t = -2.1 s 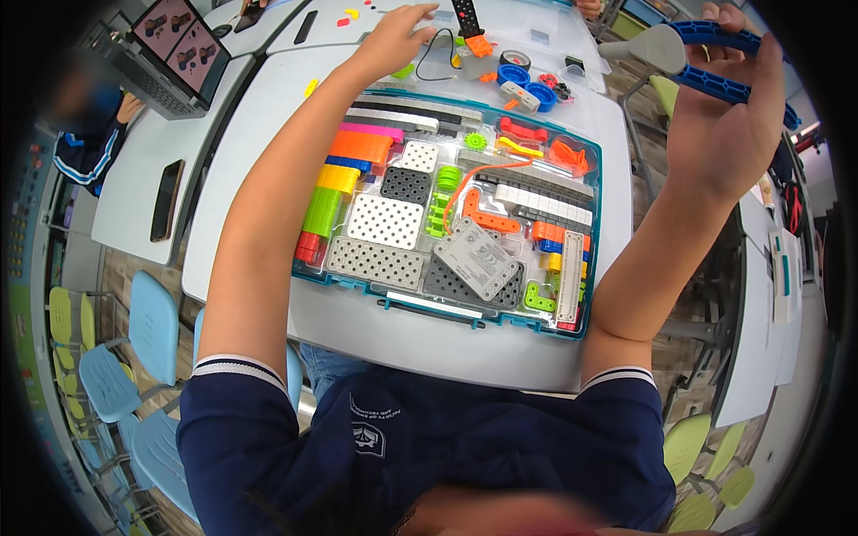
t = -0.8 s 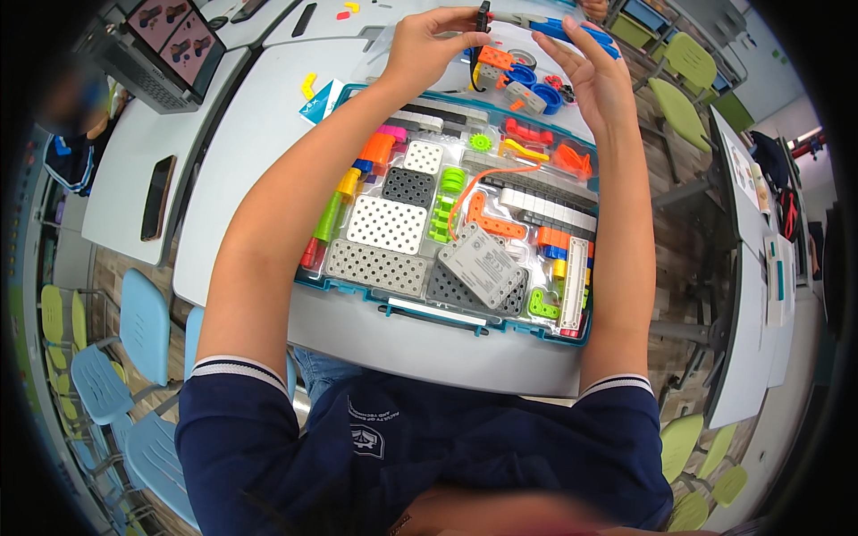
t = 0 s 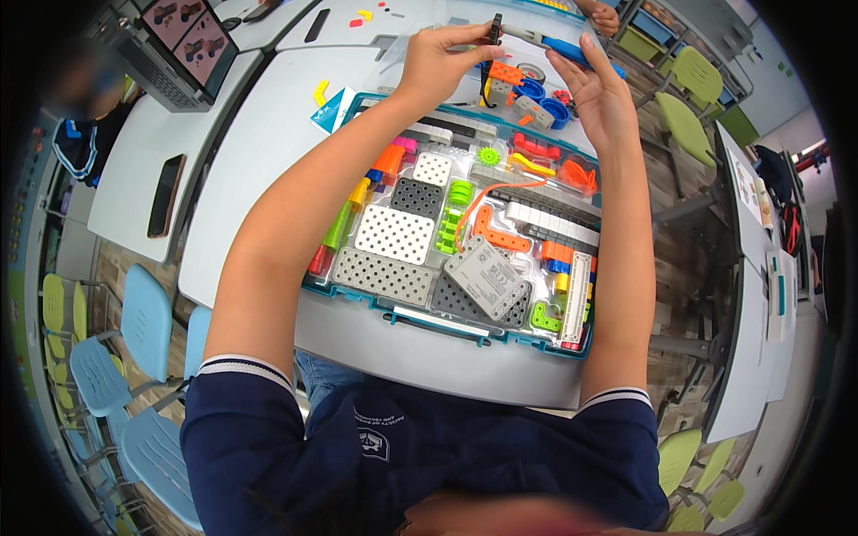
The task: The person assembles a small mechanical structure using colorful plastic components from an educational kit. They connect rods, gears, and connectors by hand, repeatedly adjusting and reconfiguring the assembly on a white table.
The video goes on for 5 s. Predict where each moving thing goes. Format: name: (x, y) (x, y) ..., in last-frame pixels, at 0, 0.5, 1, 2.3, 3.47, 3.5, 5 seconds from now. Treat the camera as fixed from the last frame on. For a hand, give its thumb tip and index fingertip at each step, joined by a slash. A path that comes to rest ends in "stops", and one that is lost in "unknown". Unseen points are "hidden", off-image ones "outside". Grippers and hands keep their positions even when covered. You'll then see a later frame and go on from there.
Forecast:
blue and gray pliers: (558, 46) (563, 53) (574, 61) (577, 65) (559, 60) (559, 60) (545, 55)
black perforated plate assembly: (495, 31) (502, 44) (506, 57) (465, 35) (459, 44) stops
gray motor with orange bracket: (501, 86) (503, 91) (501, 91) (478, 73) stops
yellow angled beam: (487, 87) (490, 93) (486, 95) (461, 84) (462, 88) (462, 89) hidden
left hand: (497, 54)/(495, 29) (497, 64)/(499, 30) (486, 66)/(497, 35) (466, 45)/(463, 19) (480, 48)/(469, 37) (480, 48)/(470, 37) (464, 56)/(468, 28)
right hand: (584, 40)/(566, 40) (584, 49)/(585, 56) (616, 57)/(612, 63) (560, 71)/(583, 61) (591, 61)/(580, 68) (589, 61)/(578, 68) (580, 65)/(567, 68)

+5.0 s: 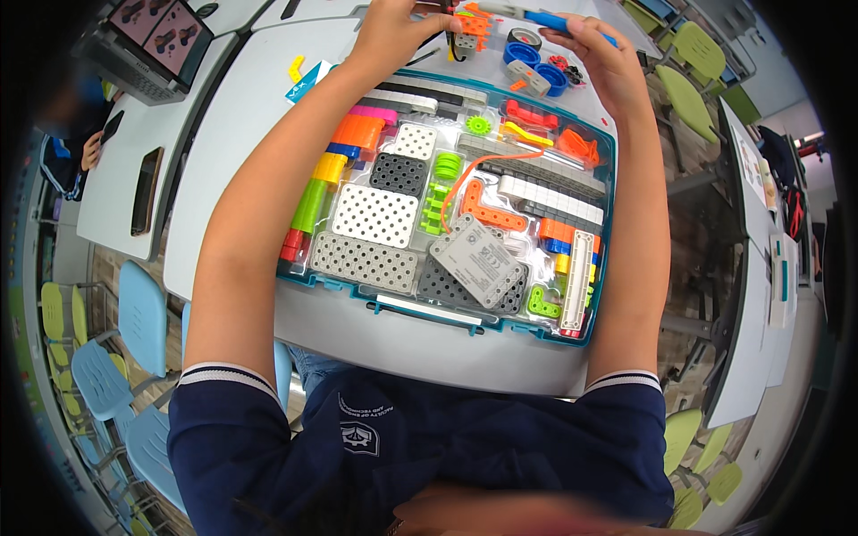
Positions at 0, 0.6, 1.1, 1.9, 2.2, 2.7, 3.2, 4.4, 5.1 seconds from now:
blue and gray pliers: (539, 17) (520, 26) (524, 38) (545, 45) (547, 41) (558, 47) (564, 48) (594, 16) (570, 15)
black perforated plate assembly: (448, 11) (453, 10) (458, 13) (460, 17) (476, 26) (475, 35) (475, 45) (404, 3) (408, 6)
gray motor with orange bracket: (468, 38) (469, 42) (472, 45) (466, 42) (469, 45) (473, 51) (469, 14) (472, 7) outside
yellow angled beam: hidden hidden hidden hidden hidden hidden hidden (459, 25) (462, 6)
left hand: (449, 21)/outside (458, 29)/outside (470, 37)/(465, 9) (472, 29)/(471, 11) (478, 38)/(474, 18) (484, 39)/(483, 23) (477, 52)/(488, 32) outside outside
right hand: (578, 29)/(563, 32) (549, 30)/(541, 26) (550, 51)/(542, 49) (576, 56)/(563, 58) (574, 49)/(559, 53) (585, 60)/(568, 50) (586, 61)/(573, 51) (606, 20)/(578, 25) (588, 14)/(543, 11)

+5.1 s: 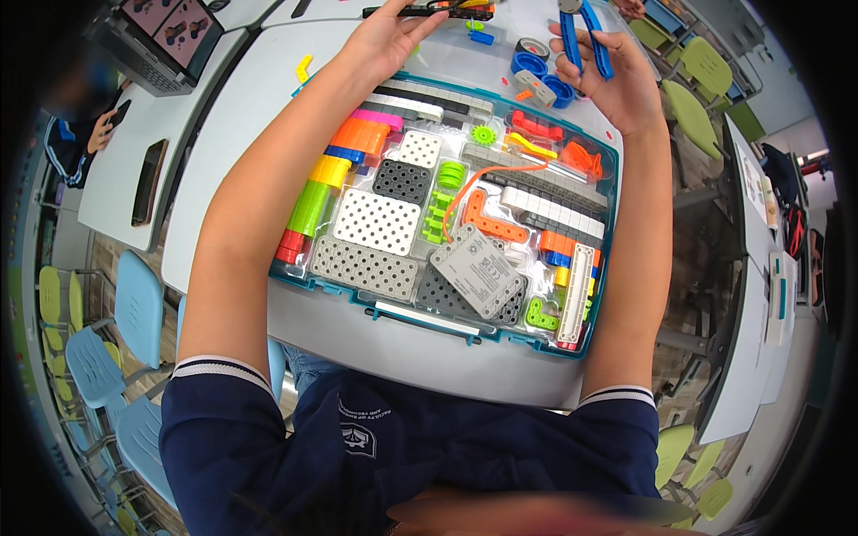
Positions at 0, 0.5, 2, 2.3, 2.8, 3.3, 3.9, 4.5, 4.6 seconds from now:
blue and gray pliers: (579, 27) (599, 29) (600, 30) (593, 29) (578, 29) (567, 34) (545, 41) (572, 35) (569, 36)
black perforated plate assembly: (418, 11) (444, 21) (430, 9) (430, 13) (461, 15) (453, 17) (448, 11) (463, 20) (462, 21)
gray motor with orange bracket: (472, 5) (478, 11) (497, 20) (490, 6) (493, 7) (490, 9) (499, 13) (492, 10) (492, 10)
yellow angled beam: (472, 13) (475, 24) (483, 40) (477, 16) (476, 6) (470, 7) (471, 8) hidden hidden
left hand: outside/(418, 2) (414, 12)/(432, 16) (434, 1)/(454, 9) outside/(454, 6) (447, 3)/(466, 11) outside/(466, 13) (457, 14)/(469, 12) (470, 14)/(478, 13) (470, 15)/(476, 11)
right hand: (597, 26)/(553, 22) (596, 17)/(568, 13) (592, 13)/(585, 7) (574, 18)/(572, 13) (555, 26)/(555, 20) (548, 41)/(541, 27) (525, 56)/(516, 31) (555, 40)/(549, 23) (556, 45)/(550, 29)

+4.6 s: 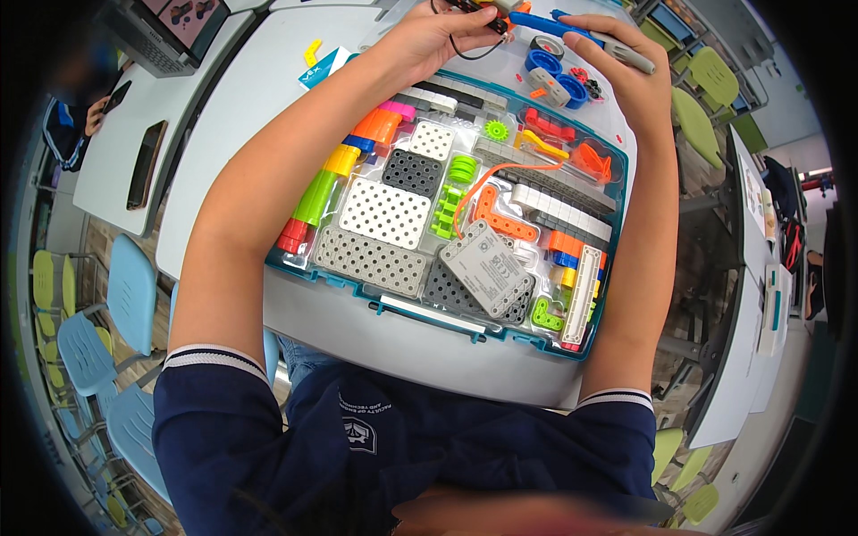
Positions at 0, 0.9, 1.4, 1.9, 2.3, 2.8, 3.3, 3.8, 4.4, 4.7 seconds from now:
blue and gray pliers: (587, 38) (579, 45) (559, 43) (566, 45) (587, 35) (598, 31) (575, 33) (566, 34) stops
black perforated plate assembly: (479, 13) (469, 8) (479, 9) (480, 9) (487, 15) (510, 22) (490, 22) (490, 18) (488, 26) (506, 26)
gray motor with orange bracket: (509, 5) (505, 8) (509, 9) (511, 12) (514, 24) (531, 43) (518, 35) (508, 36) (509, 39) (514, 42)
yellow angled beam: hidden (485, 11) (495, 7) (497, 15) (507, 33) (512, 50) (493, 50) (486, 47) stops
left hand: (488, 8)/(493, 5) (483, 9)/(489, 4) (484, 11)/(487, 0) (489, 20)/outside (499, 33)/(502, 8) (494, 40)/(515, 24) (470, 43)/(500, 15) (458, 43)/(486, 16) stops
right hand: (574, 45)/(569, 29) (568, 54)/(561, 36) (546, 56)/(542, 32) (557, 56)/(551, 36) (566, 45)/(567, 26) (578, 34)/(569, 20) (552, 27)/(544, 20) (542, 28)/(536, 21) (535, 36)/(532, 28) (535, 34)/(533, 26)

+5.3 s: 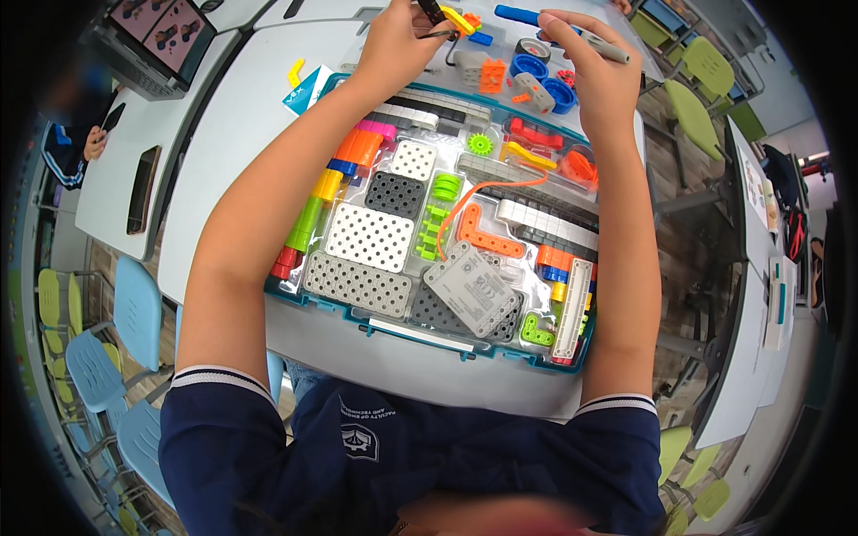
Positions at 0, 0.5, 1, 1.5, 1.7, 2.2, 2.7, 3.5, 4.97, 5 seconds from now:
blue and gray pliers: (566, 29) (540, 42) (555, 38) (585, 36) (601, 36) (534, 51) (553, 41) (584, 31) (562, 39) (562, 39)
black perforated plate assembly: (433, 12) (450, 28) (447, 18) (459, 18) (471, 18) (471, 23) (465, 21) (476, 26) (492, 30) (489, 30)
yellow angled beam: (457, 19) (460, 15) (454, 20) (447, 24) (459, 21) (494, 28) (489, 35) (492, 43) (536, 101) (545, 109)
left hand: (446, 26)/outside (444, 27)/(452, 24) (439, 19)/outside (440, 35)/outside (446, 37)/outside (484, 40)/(474, 20) (471, 38)/(471, 16) (476, 46)/(479, 21) (453, 55)/(471, 18) (454, 55)/(470, 19)
right hand: (544, 30)/(545, 22) (517, 46)/(515, 34) (527, 35)/(527, 29) (566, 10)/(561, 10) (578, 3)/outside (509, 43)/(514, 31) (524, 41)/(527, 28) (563, 29)/(562, 25) (533, 38)/(538, 37) (532, 37)/(536, 35)

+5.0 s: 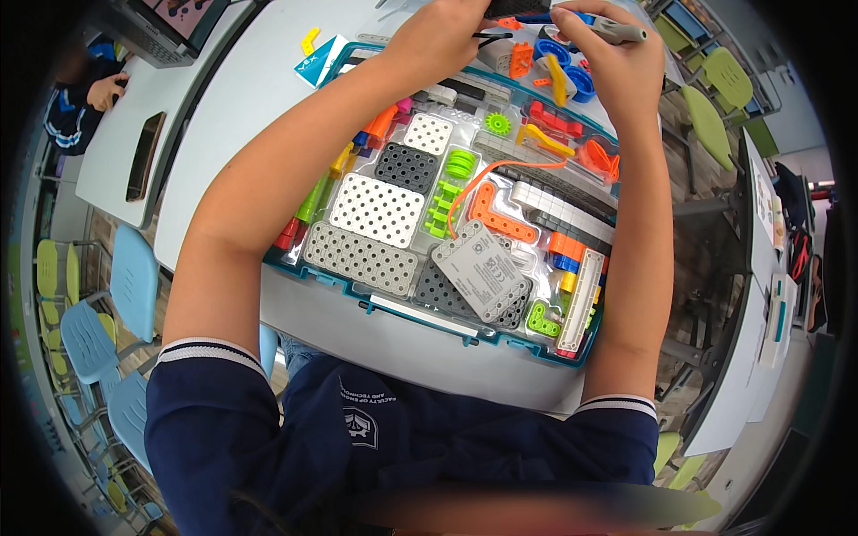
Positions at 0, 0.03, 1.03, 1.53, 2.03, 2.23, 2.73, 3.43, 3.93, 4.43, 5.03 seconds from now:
blue and gray pliers: (587, 21) (587, 21) (600, 17) (582, 14) (576, 14) (580, 15) (593, 12) (613, 23) (585, 27) (576, 27) (601, 23)
black perforated plate assembly: (515, 7) (512, 7) (487, 5) (487, 6) (498, 5) (513, 6) (485, 3) (498, 7) (505, 12) (506, 11) (489, 8)
left hand: (473, 28)/outside (475, 28)/outside (472, 14)/outside (473, 19)/outside (475, 23)/outside (474, 21)/outside (465, 18)/outside (478, 5)/outside (493, 12)/outside (483, 13)/outside outside
right hand: (557, 16)/(562, 16) (557, 15)/(561, 15) (572, 2)/(569, 7) (549, 3)/(549, 3) (541, 6)/(545, 7) (541, 8)/(544, 7) (562, 0)/(559, 2) (590, 9)/(585, 8) (548, 9)/(552, 0) (550, 18)/(553, 15) (571, 9)/(575, 2)

